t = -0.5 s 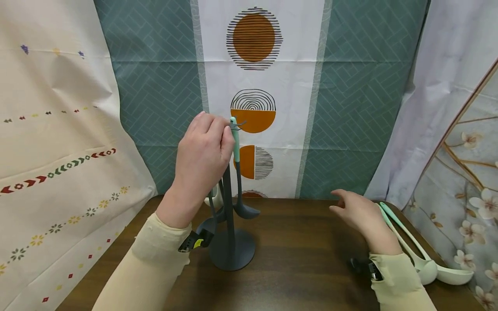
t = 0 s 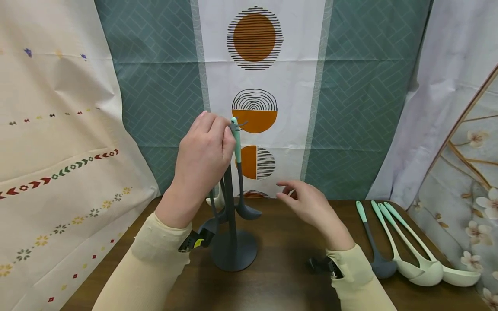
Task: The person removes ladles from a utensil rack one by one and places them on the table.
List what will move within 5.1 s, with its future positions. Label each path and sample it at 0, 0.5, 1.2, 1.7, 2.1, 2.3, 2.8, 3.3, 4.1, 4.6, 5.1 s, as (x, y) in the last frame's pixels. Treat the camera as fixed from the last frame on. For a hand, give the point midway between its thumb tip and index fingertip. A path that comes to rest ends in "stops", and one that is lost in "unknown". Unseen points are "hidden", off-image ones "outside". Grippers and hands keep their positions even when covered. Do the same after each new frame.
dark grey ladle with mint handle: (240, 176) (240, 176) (249, 177) (252, 178) (253, 178) (253, 178) stops
right hand: (275, 191) (251, 182) (241, 184) (244, 186) (246, 187) (246, 187) stops

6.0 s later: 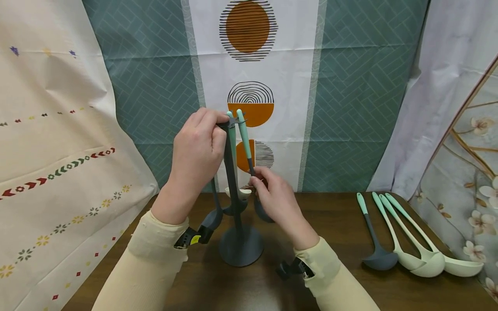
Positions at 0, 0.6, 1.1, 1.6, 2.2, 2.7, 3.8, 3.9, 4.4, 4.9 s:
dark grey ladle with mint handle: (251, 169) (251, 169) (253, 167) (264, 163) (263, 166) (280, 173) (309, 189) (310, 191) (324, 200) (331, 210)
right hand: (246, 178) (246, 177) (248, 174) (256, 171) (257, 174) (275, 178) (306, 186) (308, 187) (319, 195) (328, 207)

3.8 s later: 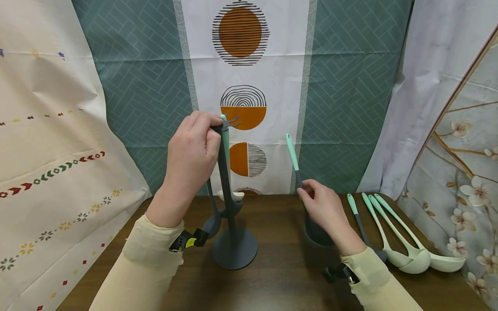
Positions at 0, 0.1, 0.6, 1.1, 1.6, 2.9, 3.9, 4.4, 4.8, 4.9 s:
dark grey ladle with mint handle: (301, 190) (303, 192) (316, 201) (323, 211) (329, 215) (335, 222) (339, 227) stops
right hand: (298, 187) (300, 188) (311, 196) (320, 207) (328, 212) (336, 224) unknown

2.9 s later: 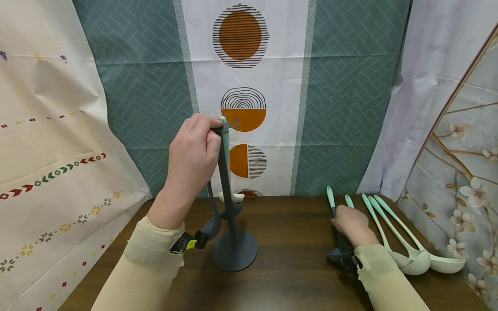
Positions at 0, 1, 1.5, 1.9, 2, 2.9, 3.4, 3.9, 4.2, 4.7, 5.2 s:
dark grey ladle with mint handle: (335, 223) (339, 228) stops
cream ladle with mint handle: (229, 165) (229, 165) (229, 165) (229, 165) (229, 165) (229, 165) (229, 165) (229, 165) (229, 165) (247, 169) (253, 169)
dark grey utensil rack: (228, 201) (228, 201) (228, 201) (228, 201) (228, 201) (226, 203) (227, 202) (233, 200) (235, 201) (238, 202) (240, 202)

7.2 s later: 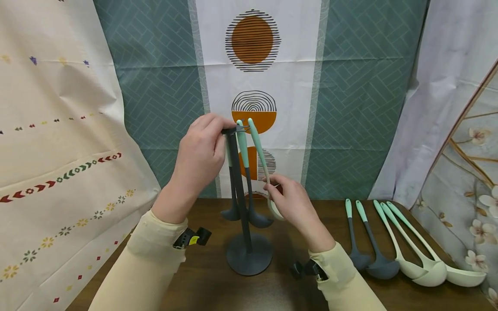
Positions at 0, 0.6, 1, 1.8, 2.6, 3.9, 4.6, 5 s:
cream ladle with mint handle: (266, 172) (263, 173) (264, 171) (271, 171) (282, 177) (303, 202) (310, 212) (314, 216)
right hand: (262, 187) (261, 188) (261, 188) (266, 185) (278, 187) (298, 202) (306, 213) (312, 217)

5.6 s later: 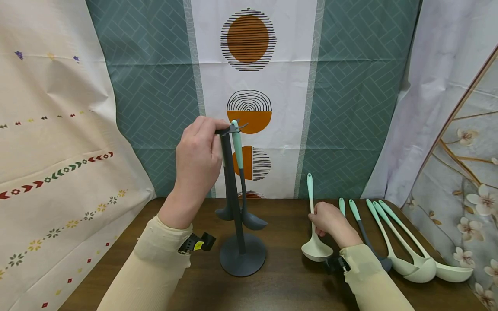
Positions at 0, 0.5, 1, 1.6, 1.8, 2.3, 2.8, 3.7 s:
cream ladle with mint handle: (313, 219) (315, 223) (317, 227) (319, 232) stops
right hand: (311, 220) (313, 226) (315, 229) (318, 233) (317, 233) (318, 233) (316, 226) (294, 202)

